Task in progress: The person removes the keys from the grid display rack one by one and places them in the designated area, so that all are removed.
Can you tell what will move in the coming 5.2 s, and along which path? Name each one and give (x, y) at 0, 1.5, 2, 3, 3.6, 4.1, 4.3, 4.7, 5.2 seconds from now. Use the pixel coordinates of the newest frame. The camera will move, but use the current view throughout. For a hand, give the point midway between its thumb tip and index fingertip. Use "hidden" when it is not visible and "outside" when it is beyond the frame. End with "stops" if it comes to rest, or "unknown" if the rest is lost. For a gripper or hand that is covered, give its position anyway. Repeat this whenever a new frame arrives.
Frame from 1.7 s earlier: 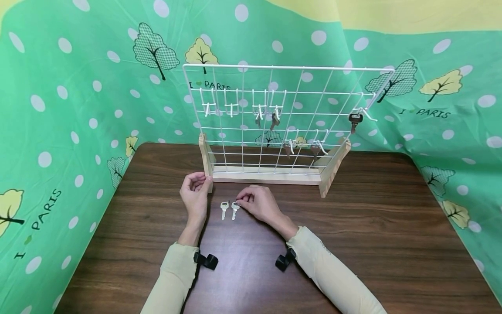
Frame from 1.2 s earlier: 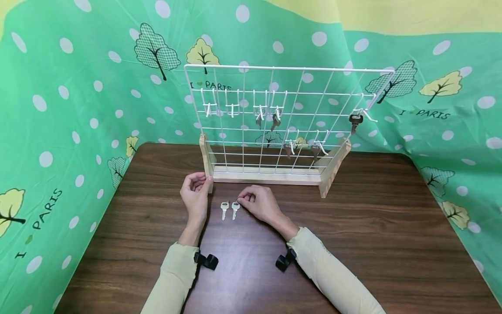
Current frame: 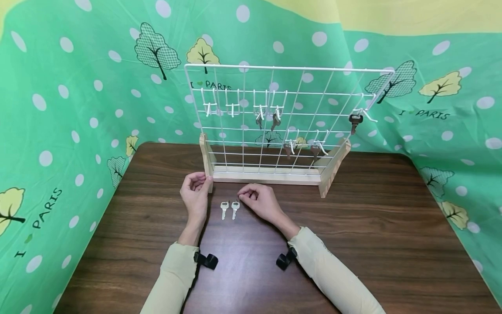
silver key with small ring: (260, 120) (260, 120) (260, 120) (259, 120) (258, 121) (259, 131) (259, 131) (258, 133) (259, 136)
right hand: (247, 197) (254, 172) (262, 151) (267, 128) (265, 126) (268, 127) (268, 128) (268, 130) (270, 133)

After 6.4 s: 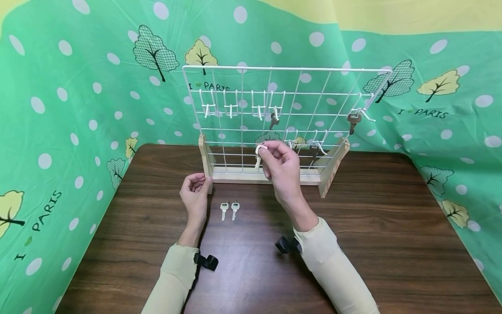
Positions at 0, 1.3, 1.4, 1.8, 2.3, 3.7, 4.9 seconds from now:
silver key with small ring: (259, 155) (250, 183) (249, 184) (247, 195) (245, 203) (245, 208) (246, 210)
right hand: (267, 149) (260, 178) (259, 180) (255, 190) (253, 198) (255, 203) (255, 204)

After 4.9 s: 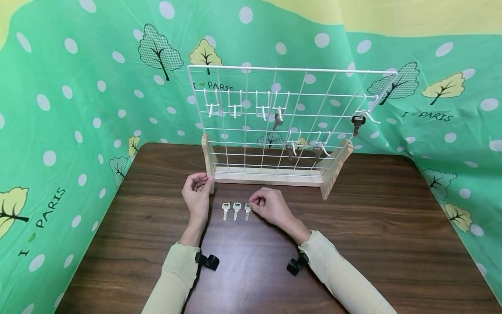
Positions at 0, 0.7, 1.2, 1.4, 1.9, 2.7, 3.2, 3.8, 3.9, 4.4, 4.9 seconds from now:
right hand: (257, 205) (257, 205) (257, 204) (257, 204) (257, 203) (258, 201) (257, 196) (261, 188) (263, 185) (272, 177) (285, 163)

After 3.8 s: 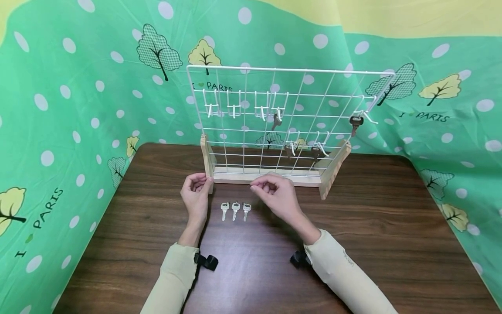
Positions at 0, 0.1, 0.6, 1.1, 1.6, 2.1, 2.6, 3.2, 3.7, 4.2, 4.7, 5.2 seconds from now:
silver key with small ring: (276, 121) (276, 121) (276, 121) (276, 121) (276, 121) (276, 121) (275, 122) (273, 129) (273, 131) (277, 130) stops
right hand: (260, 188) (262, 185) (271, 177) (283, 163) (293, 140) (291, 127) (288, 121) stops

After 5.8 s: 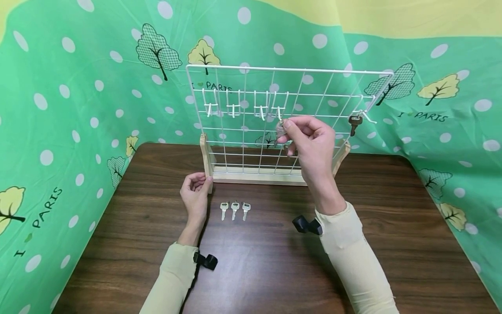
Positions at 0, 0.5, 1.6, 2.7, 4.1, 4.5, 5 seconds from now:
silver key with small ring: (280, 133) (277, 137) (272, 162) (269, 189) (260, 206) (257, 208) (257, 209)
right hand: (292, 122) (290, 129) (285, 153) (281, 181) (270, 199) (268, 203) (267, 204)

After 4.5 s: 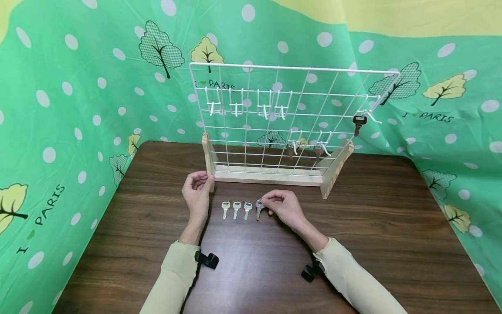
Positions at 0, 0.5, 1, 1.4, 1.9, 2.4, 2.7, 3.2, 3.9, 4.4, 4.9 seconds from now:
right hand: (269, 202) (269, 204) (271, 204) (271, 204) (270, 204) (269, 203) (269, 203) (269, 202) (270, 199) (274, 192) (280, 184)

